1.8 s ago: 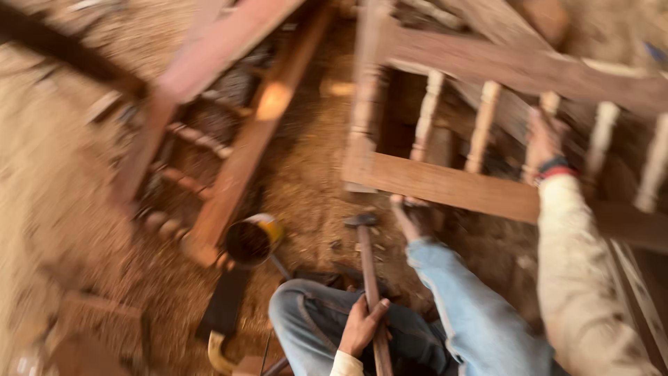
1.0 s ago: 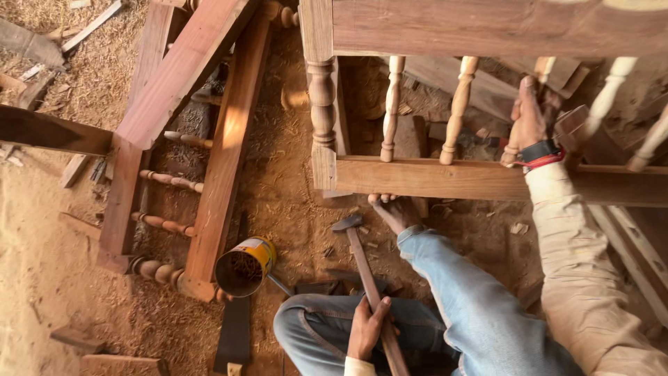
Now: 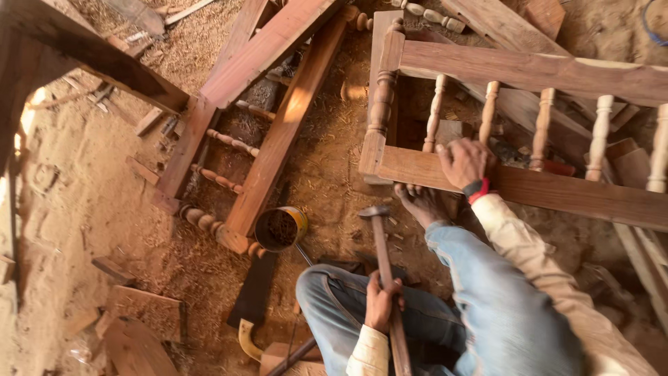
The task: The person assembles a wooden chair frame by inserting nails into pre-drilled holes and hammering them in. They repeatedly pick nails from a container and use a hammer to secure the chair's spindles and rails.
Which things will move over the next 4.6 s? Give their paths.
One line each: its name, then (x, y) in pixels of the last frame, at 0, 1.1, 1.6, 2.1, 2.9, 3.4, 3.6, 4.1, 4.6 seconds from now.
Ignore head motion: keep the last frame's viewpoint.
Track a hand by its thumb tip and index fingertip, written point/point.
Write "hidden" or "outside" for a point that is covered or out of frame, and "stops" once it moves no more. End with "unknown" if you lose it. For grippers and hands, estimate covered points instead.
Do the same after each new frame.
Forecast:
wooden-handled hammer: (385, 272) (315, 194) (338, 159) (357, 171) (365, 192) (367, 192) (367, 192) (362, 163) (370, 126)
wooden chair frame with pale spindles: (542, 131) (547, 153) (555, 154) (562, 156) stops
small nail: hidden hidden hidden hidden (414, 92) (401, 91) (402, 93) (401, 98) (400, 99)
left hand: (398, 279)/(391, 269) (316, 197)/(322, 197) (339, 168)/(340, 168) (364, 176)/(364, 172) (371, 203)/(371, 195) (374, 203)/(373, 198) (373, 203)/(371, 195) (367, 187)/(357, 172) (369, 158)/(362, 146)
right hand: (435, 144)/(444, 152) (437, 102)/(440, 88) (430, 98)/(432, 92) (433, 98)/(435, 89) (436, 95)/(424, 88) (397, 92)/(399, 85) (393, 88)/(396, 87) (396, 92)/(398, 93) (395, 94)/(396, 92)

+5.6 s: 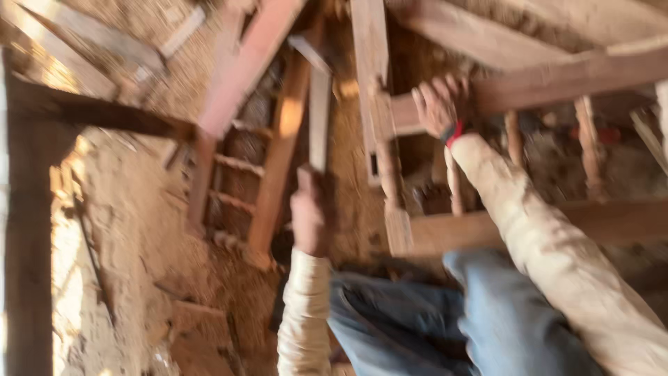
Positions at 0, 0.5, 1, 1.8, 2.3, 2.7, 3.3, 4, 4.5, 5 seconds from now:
wooden-handled hammer: (317, 141) (346, 158) (362, 164) (229, 164) (349, 156) (337, 160) (362, 160) (349, 217) (373, 244) (373, 244)
wooden chair frame with pale spindles: (590, 146) (593, 145) (596, 149) (595, 153) (597, 151) (594, 153) (597, 153) (596, 152) (588, 161) (592, 145)
left hand: (327, 179)/(326, 179) (345, 187)/(346, 186) (356, 178)/(355, 180) (297, 202)/(290, 194) (357, 191)/(351, 190) (358, 180)/(351, 181) (363, 201)/(352, 196) (361, 240)/(354, 237) (300, 252)/(299, 247) (299, 228)/(300, 229)
right hand: (410, 89)/(420, 92) (410, 82)/(420, 89) (411, 83)/(421, 92) (413, 87)/(424, 92) (415, 90)/(428, 97) (414, 90)/(425, 95) (419, 89)/(430, 92) (417, 92)/(428, 96) (425, 96)/(432, 98) (421, 85)/(428, 87)

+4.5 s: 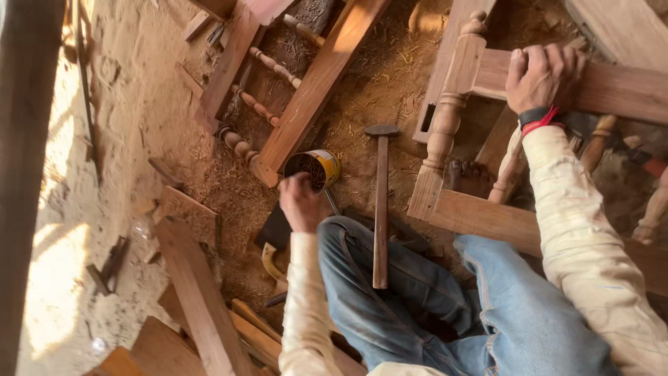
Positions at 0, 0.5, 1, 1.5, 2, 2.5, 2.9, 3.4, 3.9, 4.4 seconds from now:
wooden-handled hammer: (381, 201) (381, 201) (381, 201) (381, 201) (381, 201) (385, 190) (396, 191) (389, 181) (435, 117) (422, 98)
wooden chair frame with pale spindles: (658, 193) outside (666, 175) (662, 170) stops
small nail: hidden hidden hidden hidden (407, 136) (479, 51) (476, 51) (475, 54) (477, 55) (480, 50)
left hand: (309, 176)/(309, 171) (314, 151)/(314, 153) (315, 154)/(313, 159) (317, 153)/(311, 157) (384, 155)/(388, 145) (400, 168)/(382, 152) (401, 186)/(394, 173) (397, 184)/(387, 164) (422, 161)/(416, 129) (418, 142)/(409, 114)
right hand: (520, 53)/(524, 59) (524, 38)/(528, 44) (517, 34)/(524, 39) (514, 32)/(521, 36) (429, 128)/(426, 122) (473, 51)/(475, 46) (467, 43)/(471, 41) (467, 50)/(473, 47) (467, 52)/(473, 47) (482, 42)/(484, 36)

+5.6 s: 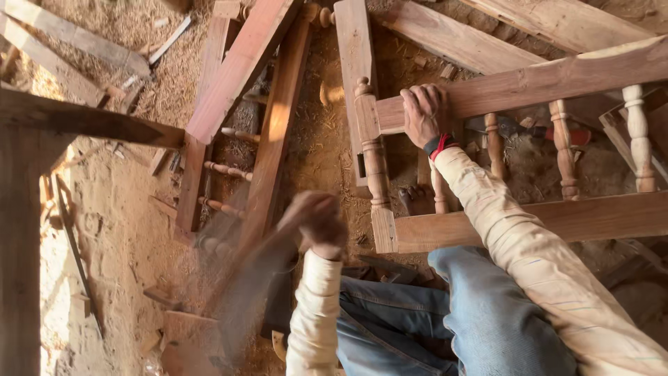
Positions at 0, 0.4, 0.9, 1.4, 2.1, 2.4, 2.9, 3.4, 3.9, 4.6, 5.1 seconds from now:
wooden-handled hammer: (266, 261) (195, 242) (209, 164) (319, 159) (164, 271) (360, 181) (352, 188) (329, 224) (326, 235) stops
wooden chair frame with pale spindles: (564, 148) (565, 150) (568, 150) (568, 152) (565, 153) (565, 152) (565, 154) (638, 137) (567, 145) (597, 77) outside
left hand: (315, 229)/(308, 212) (299, 214)/(299, 199) (274, 210)/(283, 205) (327, 211)/(325, 201) (290, 219)/(297, 214) (361, 201)/(355, 200) (355, 202)/(342, 193) (332, 250)/(315, 240) (394, 216)/(367, 203) (460, 221)/(449, 196) (171, 140)/(201, 94)
right hand: (401, 95)/(397, 84) (401, 96)/(398, 83) (403, 98)/(400, 83) (405, 100)/(403, 85) (404, 103)/(401, 88) (405, 102)/(401, 85) (407, 104)/(404, 88) (493, 87)/(507, 69) (624, 46)/(592, 47) (414, 183)/(409, 162) (420, 192)/(404, 174)

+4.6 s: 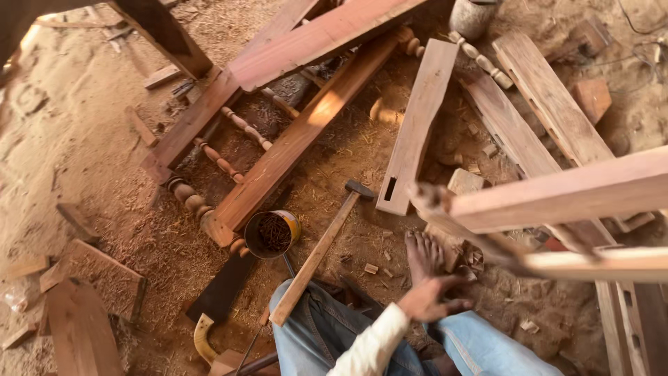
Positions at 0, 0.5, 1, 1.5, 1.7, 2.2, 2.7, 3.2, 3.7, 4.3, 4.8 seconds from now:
wooden-handled hammer: (318, 249) (318, 249) (318, 249) (318, 249) (321, 249) (328, 231) (347, 254) (336, 266) (331, 277) stops
wooden chair frame with pale spindles: (616, 225) (619, 123) (564, 177) (584, 192) (582, 198) (584, 201) stops
left hand: (464, 293)/(464, 265) (277, 71)/(322, 45) (405, 211)/(388, 173) (407, 194)/(403, 172) (379, 198)/(369, 181) (333, 228)/(327, 207) (359, 241)/(360, 229) (355, 245)/(351, 229) (288, 234)/(283, 229) (278, 229)/(274, 224) (285, 234)/(277, 229)
right hand: (421, 235)/(425, 213) (418, 245)/(412, 222) (506, 230)/(517, 212) (507, 226)/(526, 222) (473, 202)/(484, 190) (458, 200)/(466, 180) (462, 200)/(467, 181) (462, 201)/(466, 180) (462, 201)/(467, 181) (460, 191)/(465, 171) (461, 191)/(466, 172)

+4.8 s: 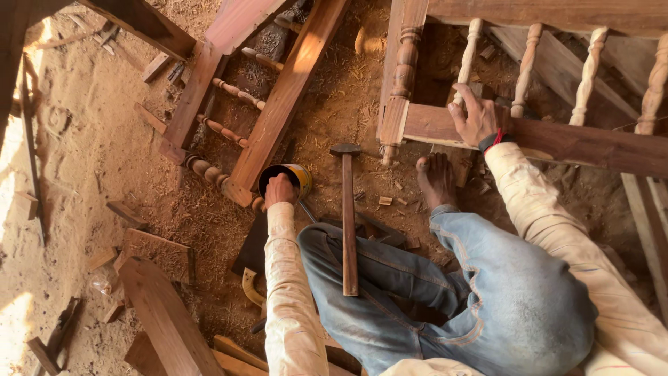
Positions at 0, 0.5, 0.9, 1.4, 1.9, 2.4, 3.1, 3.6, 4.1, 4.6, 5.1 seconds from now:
wooden-handled hammer: (349, 217) (349, 217) (349, 217) (349, 217) (349, 217) (349, 216) (354, 219) (374, 170) (372, 162) (341, 153) (225, 269)
small nail: hidden hidden hidden (276, 195) (397, 150) (424, 105) (407, 107) (408, 110) hidden hidden hidden
left hand: (296, 185)/(288, 182) (296, 184)/(289, 180) (296, 187)/(287, 183) (275, 194)/(273, 191) (396, 160)/(394, 154) (363, 192)/(345, 177) (365, 207)/(363, 206) (379, 188)/(371, 167) (374, 174)/(366, 166) (365, 173)/(361, 171) (333, 186)/(328, 178)
right hand: (451, 102)/(453, 81) (451, 103)/(454, 80) (453, 102)/(457, 81) (456, 105)/(463, 87) (405, 152)/(389, 151) (429, 110)/(425, 111) (409, 109)/(409, 104) (406, 112)/(405, 110) (444, 97)/(442, 83) (445, 96)/(441, 86) (445, 98)/(441, 89)

